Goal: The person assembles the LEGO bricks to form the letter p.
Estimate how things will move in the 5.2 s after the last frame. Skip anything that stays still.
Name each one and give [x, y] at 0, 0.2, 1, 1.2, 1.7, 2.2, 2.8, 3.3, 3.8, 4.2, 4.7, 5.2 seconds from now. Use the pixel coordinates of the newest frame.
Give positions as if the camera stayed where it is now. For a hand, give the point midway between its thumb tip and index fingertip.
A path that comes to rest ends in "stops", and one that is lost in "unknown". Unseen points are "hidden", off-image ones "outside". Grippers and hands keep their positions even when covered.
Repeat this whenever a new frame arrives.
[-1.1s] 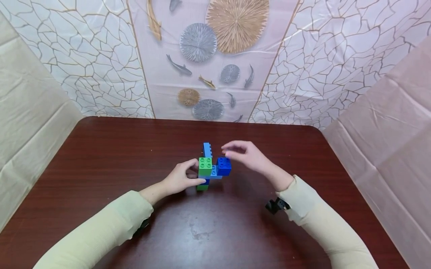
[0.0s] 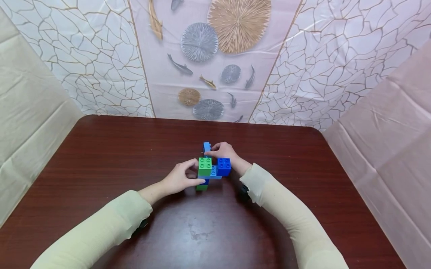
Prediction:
long light blue LEGO brick: [207, 149] [209, 148] [214, 148] [215, 148] [224, 140] [233, 130] [227, 136] [216, 151] [213, 158] stops
right hand: [213, 152] [215, 152] [221, 148] [222, 147] [229, 139] [238, 129] [231, 136] [220, 151] [216, 158] [214, 157] [212, 159] [212, 160]

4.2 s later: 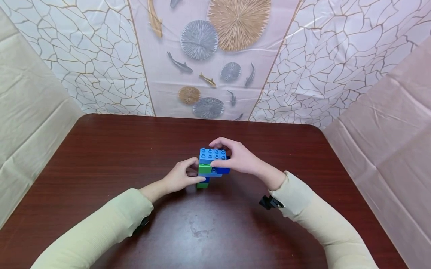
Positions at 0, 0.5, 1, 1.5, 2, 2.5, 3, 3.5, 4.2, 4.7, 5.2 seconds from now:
long light blue LEGO brick: [213, 155] [213, 157] [213, 158] [213, 158] [213, 157] [213, 158] [213, 158] [213, 156] [215, 129] [213, 132] [210, 141]
green and blue LEGO assembly: [209, 172] [209, 172] [210, 172] [209, 172] [210, 172] [210, 172] [210, 173] [210, 172] [211, 152] [211, 153] [209, 160]
left hand: [209, 173] [209, 173] [209, 173] [209, 174] [209, 173] [208, 174] [209, 174] [210, 178] [210, 164] [210, 169] [206, 176]
right hand: [215, 155] [212, 157] [212, 158] [209, 157] [217, 155] [223, 156] [224, 158] [225, 157] [230, 130] [227, 135] [225, 144]

